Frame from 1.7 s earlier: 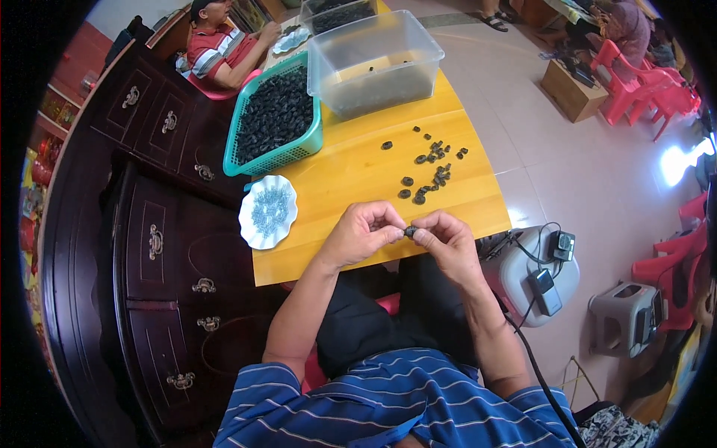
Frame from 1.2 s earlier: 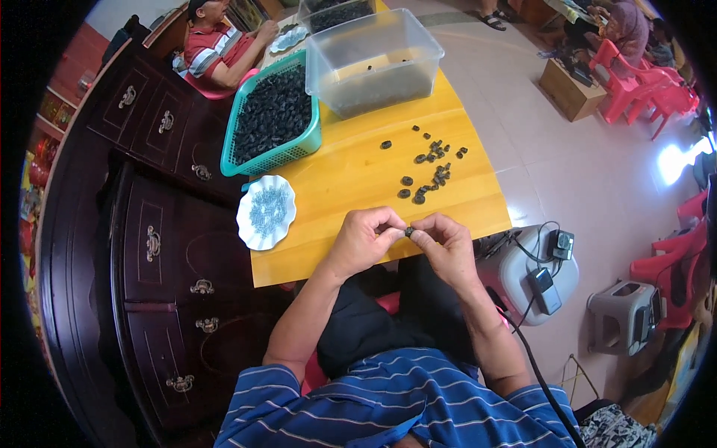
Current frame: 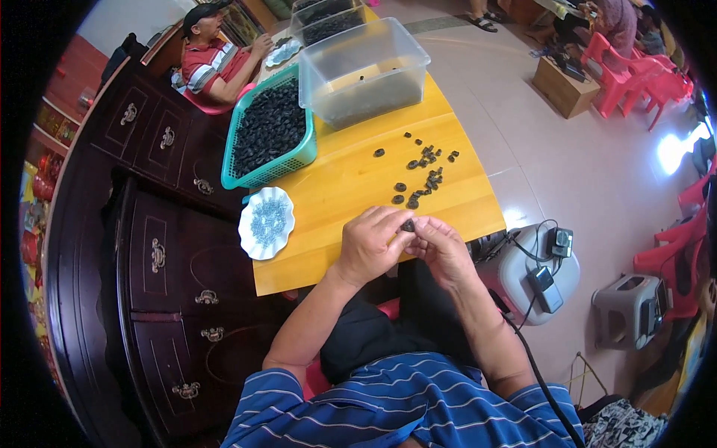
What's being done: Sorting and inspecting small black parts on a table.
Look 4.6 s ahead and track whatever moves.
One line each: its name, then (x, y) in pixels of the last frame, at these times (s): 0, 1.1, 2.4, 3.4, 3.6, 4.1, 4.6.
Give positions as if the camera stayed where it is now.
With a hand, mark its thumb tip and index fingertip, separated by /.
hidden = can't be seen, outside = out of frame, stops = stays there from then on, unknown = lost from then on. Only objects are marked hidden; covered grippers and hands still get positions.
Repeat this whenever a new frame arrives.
black oval plastic part: (398, 199) (398, 199) (403, 240) stops
left hand: (409, 231)/(410, 215) (328, 183)/(330, 174) (392, 243)/(394, 230) (285, 222)/(278, 222) (283, 223)/(279, 223) (277, 222)/(277, 222) (269, 218)/(269, 216)
right hand: (420, 223)/(408, 224) (411, 232)/(406, 230) (414, 236)/(409, 235) stops

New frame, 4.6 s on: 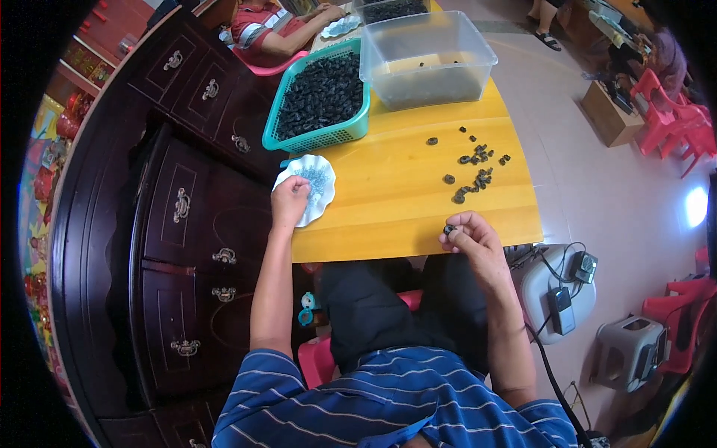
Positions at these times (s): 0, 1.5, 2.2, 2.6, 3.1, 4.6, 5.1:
left hand: (305, 187)/(306, 185) (450, 166)/(448, 165) (448, 170)/(448, 168) (441, 199)/(445, 189) (440, 228)/(444, 210) (402, 220)/(404, 223) (415, 219)/(418, 221)
right hand: (453, 232)/(450, 223) (449, 232)/(445, 224) (450, 231)/(446, 223) (460, 219)/(451, 223) (451, 226)/(445, 230) (487, 172)/(490, 167) (450, 225)/(445, 215)

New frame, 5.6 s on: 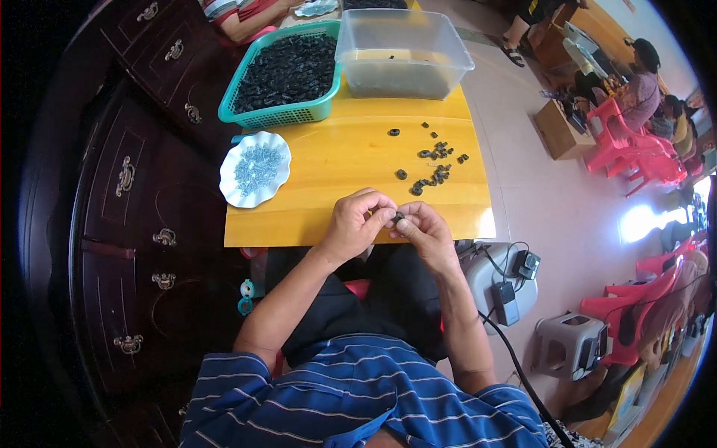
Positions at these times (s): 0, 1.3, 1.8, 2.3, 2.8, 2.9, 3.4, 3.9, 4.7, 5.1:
black oval plastic part: (398, 217) (438, 198) (433, 199) (429, 201) (419, 202) (418, 203) (413, 205) (419, 203) (403, 212) (398, 217)
left hand: (390, 212)/(390, 211) (422, 178)/(420, 175) (405, 182)/(406, 179) (402, 183)/(404, 179) (402, 193)/(407, 192) (402, 193)/(407, 193) (402, 203)/(405, 200) (396, 208)/(401, 199) (395, 205)/(396, 203) (392, 213)/(392, 211)
right hand: (401, 220)/(397, 212) (442, 200)/(440, 193) (437, 202)/(436, 194) (433, 204)/(430, 196) (424, 205)/(420, 195) (423, 205)/(419, 197) (419, 207)/(414, 201) (423, 206)/(419, 197) (406, 216)/(403, 208) (402, 221)/(400, 216)

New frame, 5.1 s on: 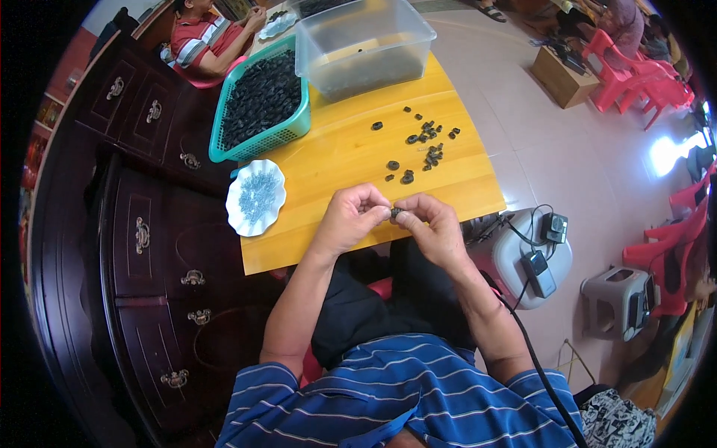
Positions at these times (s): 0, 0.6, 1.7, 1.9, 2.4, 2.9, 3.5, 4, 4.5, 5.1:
black oval plastic part: (395, 213) (397, 212) (401, 200) (399, 200) (321, 197) hidden hidden hidden hidden hidden
black oval plastic part: (393, 165) (393, 165) (393, 165) (393, 165) (393, 165) (393, 165) (390, 161) (428, 181) stops
left hand: (388, 210)/(388, 208) (390, 213)/(392, 208) (400, 206)/(401, 189) (397, 208)/(397, 189) (320, 207)/(327, 193) (349, 175)/(352, 161) (389, 165)/(388, 157) (421, 185)/(426, 175) (418, 154)/(419, 147) (402, 165)/(400, 162)
right hand: (400, 216)/(398, 210) (399, 215)/(397, 210) (417, 196)/(405, 199) (418, 199)/(406, 201) (423, 194)/(413, 194) (415, 200)/(407, 199) (408, 207)/(401, 204) (430, 188)/(428, 181) stops

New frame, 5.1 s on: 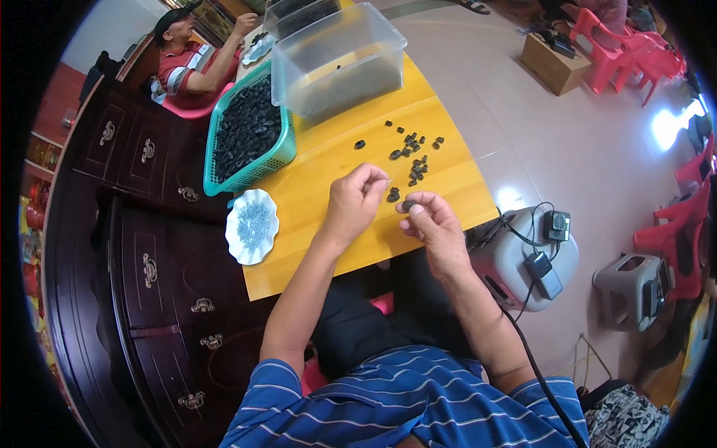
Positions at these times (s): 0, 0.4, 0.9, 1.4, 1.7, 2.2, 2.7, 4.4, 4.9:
black oval plastic part: (408, 205) (392, 217) (378, 236) (371, 238) (368, 242) (368, 241) (378, 230) (369, 241) (370, 248)
small black plastic insert: (376, 196) (376, 196) (376, 196) (376, 196) (376, 196) (376, 196) (376, 196) (381, 234) (379, 229)
left hand: (385, 183)/(383, 181) (388, 219)/(386, 216) (363, 232)/(363, 225) (360, 235)/(360, 231) (364, 236)/(364, 231) (372, 238)/(374, 232) (370, 205)/(366, 189) (371, 235)/(373, 230) (372, 242)/(373, 242)
right hand: (414, 205)/(409, 197) (399, 218)/(395, 207) (390, 231)/(385, 223) (387, 241)/(384, 227) (387, 239)/(385, 231) (388, 238)/(386, 233) (392, 227)/(387, 223) (389, 235)/(380, 231) (385, 243)/(382, 242)

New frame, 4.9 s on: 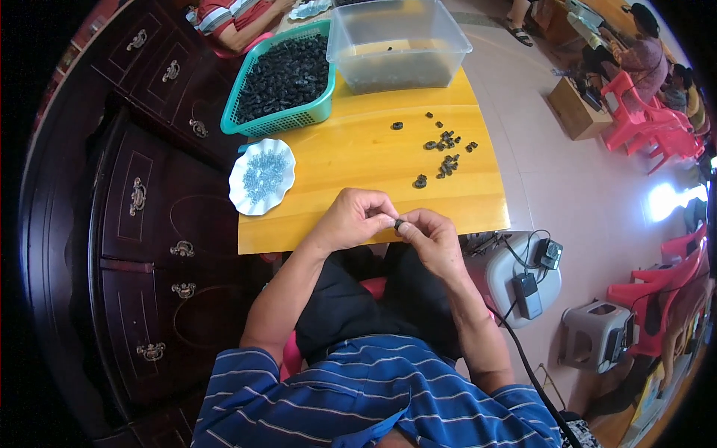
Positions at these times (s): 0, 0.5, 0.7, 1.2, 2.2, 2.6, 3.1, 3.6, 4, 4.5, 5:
black oval plastic part: (399, 224) (406, 212) (409, 211) (417, 207) (409, 210) (405, 212) (402, 218) (398, 222) (400, 224) (410, 209) (413, 211)
small black plastic insert: (401, 210) (401, 205) (398, 181) (392, 138) (397, 200) (399, 208) hidden hidden hidden hidden hidden
left hand: (392, 221)/(393, 221) (402, 212)/(409, 205) (403, 209)/(409, 203) (387, 165)/(386, 145) (391, 197)/(394, 196) (396, 205)/(399, 201) (395, 215)/(397, 212) (393, 218)/(392, 216) (395, 225)/(391, 224) (404, 219)/(409, 192) (411, 217)/(414, 198)
right hand: (402, 226)/(398, 225) (412, 216)/(402, 211) (415, 212)/(405, 207) (422, 208)/(415, 201) (416, 211)/(407, 207) (412, 214)/(402, 207) (407, 219)/(401, 214) (403, 224)/(398, 223) (400, 228)/(399, 227) (417, 213)/(407, 211) (424, 209)/(413, 208)

